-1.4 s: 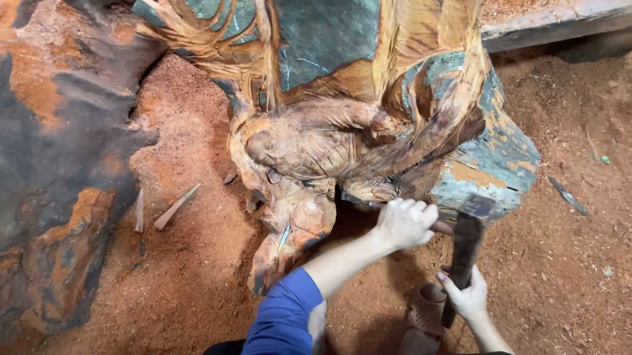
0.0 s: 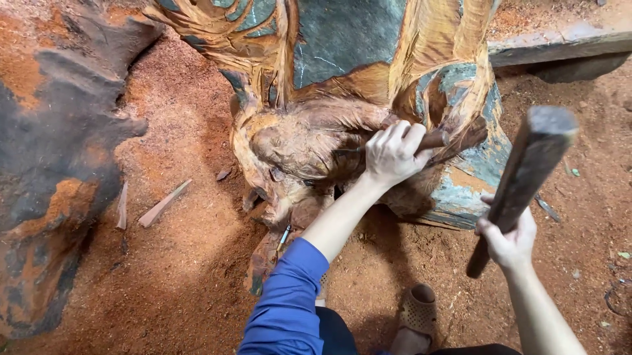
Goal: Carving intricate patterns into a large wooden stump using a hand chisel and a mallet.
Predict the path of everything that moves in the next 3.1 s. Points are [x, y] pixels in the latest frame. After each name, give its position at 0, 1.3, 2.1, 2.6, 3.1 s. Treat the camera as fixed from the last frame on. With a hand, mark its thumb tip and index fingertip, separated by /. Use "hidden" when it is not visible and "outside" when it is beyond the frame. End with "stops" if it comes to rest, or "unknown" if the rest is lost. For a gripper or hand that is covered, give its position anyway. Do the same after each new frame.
wood-handled chisel: [400, 145] [392, 130] [292, 152] [308, 165] [329, 182]
dark wooden mallet: [518, 187] [518, 144] [478, 191] [462, 198] [370, 266]
left hand: [431, 142]/[417, 133] [428, 125]/[417, 112] [315, 151]/[314, 143] [323, 164]/[323, 157] [342, 176]/[340, 173]
right hand: [478, 222]/[489, 205] [485, 180]/[503, 168] [458, 215]/[476, 210] [448, 222]/[464, 212] [392, 283]/[393, 246]

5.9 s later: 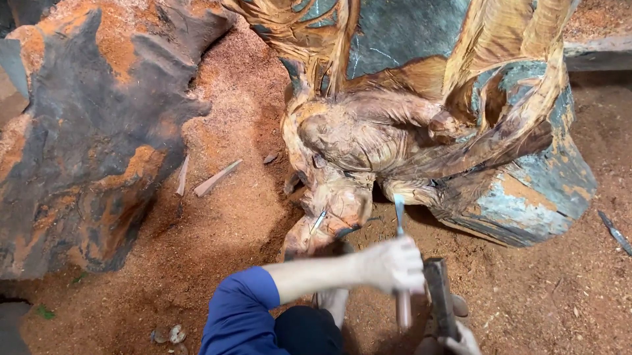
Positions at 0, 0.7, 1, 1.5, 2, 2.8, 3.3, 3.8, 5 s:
wood-handled chisel: [402, 264] [365, 174] [363, 174] [363, 172] [366, 173] [367, 168] [366, 167] [369, 165] [359, 152]
dark wooden mallet: [441, 304] [445, 263] [439, 243] [438, 243] [431, 259] [440, 246] [446, 239] [440, 242] [438, 218]
left hand: [428, 279]/[417, 279] [391, 196]/[371, 188] [388, 196]/[370, 187] [389, 196]/[371, 184] [393, 192]/[372, 184] [394, 178]/[374, 181] [392, 176]/[373, 178] [398, 173]/[378, 176] [379, 154]/[368, 159]
right hand: [439, 335]/[440, 314] [453, 276]/[454, 253] [435, 246]/[435, 233] [437, 245]/[431, 231] [432, 256]/[432, 246] [442, 252]/[446, 237] [448, 245]/[448, 228] [446, 246]/[448, 232] [440, 233]/[444, 217]

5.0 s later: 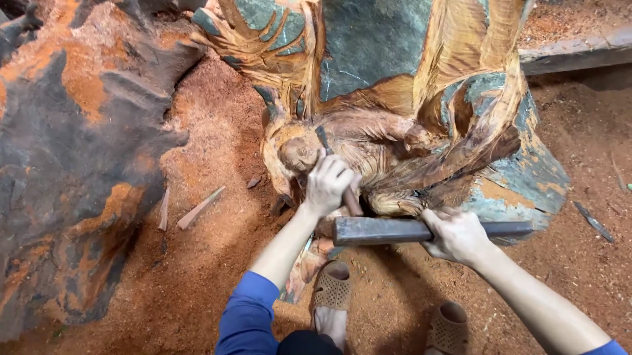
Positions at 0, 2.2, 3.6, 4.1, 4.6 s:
wood-handled chisel: [339, 175] outside [491, 212] [469, 200] [484, 250]
dark wooden mallet: [425, 231] hidden [573, 321] [524, 266] [558, 307]
left hand: [359, 175]/[349, 181] outside [535, 234]/[516, 227] [513, 229]/[489, 213] [522, 269]/[502, 265]

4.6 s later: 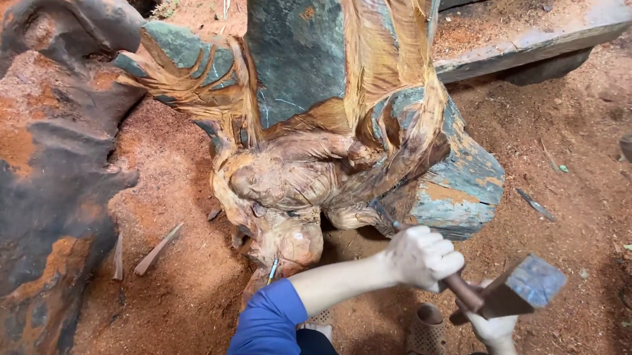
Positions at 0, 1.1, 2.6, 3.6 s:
wood-handled chisel: [428, 254] [389, 214] [375, 202] [426, 200]
dark wooden mallet: [509, 294] [464, 292] [397, 272] [520, 285]
left hand: [461, 268]/[445, 267] [423, 232]/[406, 226] [394, 208]/[387, 207] [470, 219]/[451, 215]
right hand: [461, 299]/[472, 286] [446, 317]/[452, 301] [406, 287]/[419, 269] [472, 307]/[503, 293]

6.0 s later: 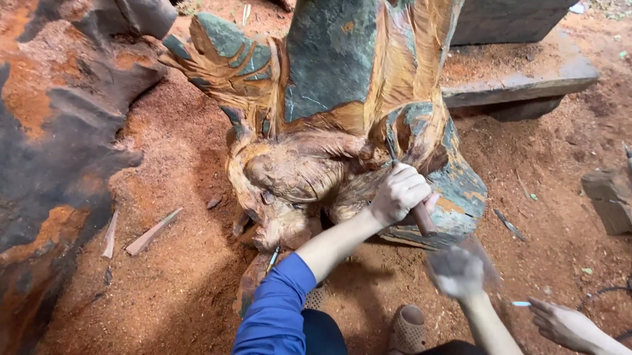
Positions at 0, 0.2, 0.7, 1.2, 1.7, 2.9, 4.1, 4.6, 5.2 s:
wood-handled chisel: [409, 192] [402, 193] [429, 248] [467, 69] [480, 59] [459, 106] [468, 180] [467, 174] [458, 198]
dark wooden mallet: [459, 266] [470, 266] [483, 262] [493, 237] [616, 124] [558, 167] [555, 271] [556, 228] [527, 237]
left hand: [427, 187]/[409, 190] [427, 197]/[413, 206] [434, 260]/[450, 250] [503, 59]/[474, 81] [514, 50]/[488, 68] [485, 100]/[461, 117] [506, 181]/[486, 187] [497, 175]/[489, 174] [472, 218]/[470, 206]
right hand: [434, 258]/[452, 262] [429, 269]/[442, 266] [458, 280]/[474, 268] [482, 252]/[482, 237] [597, 146]/outside [543, 214]/[596, 158] [496, 275]/[516, 264] [518, 243]/[517, 249] [499, 253]/[503, 256]

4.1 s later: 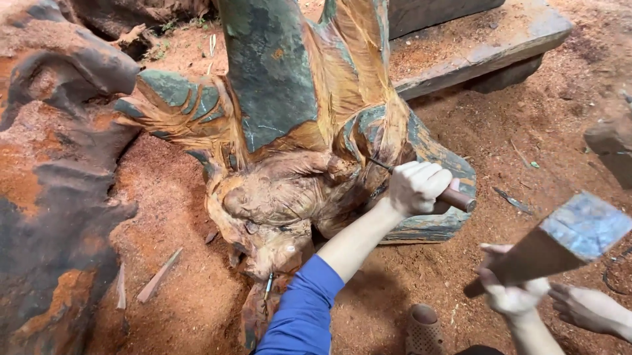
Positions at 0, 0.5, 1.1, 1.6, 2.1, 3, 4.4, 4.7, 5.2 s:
wood-handled chisel: [422, 183] [428, 171] [429, 194] [380, 227] [350, 209] [360, 215] [378, 233] [375, 219] [385, 213]
dark wooden mallet: [538, 254] [530, 211] [505, 222] [470, 257] [379, 306] [381, 291] [459, 274] [449, 275] [458, 299]
left hand: [457, 179]/[442, 187] [457, 168]/[449, 168] [445, 213]/[444, 200] [410, 249]/[389, 239] [358, 215]/[361, 215] [368, 227]/[372, 223] [401, 257]/[391, 256] [399, 241]/[390, 240] [414, 226]/[402, 232]
right hand: [480, 268]/[499, 253] [495, 232]/[497, 238] [479, 244]/[486, 246] [452, 279]/[457, 267] [392, 299]/[397, 281] [402, 311]/[409, 301] [436, 300]/[451, 281] [431, 300]/[446, 284] [414, 285]/[424, 274]

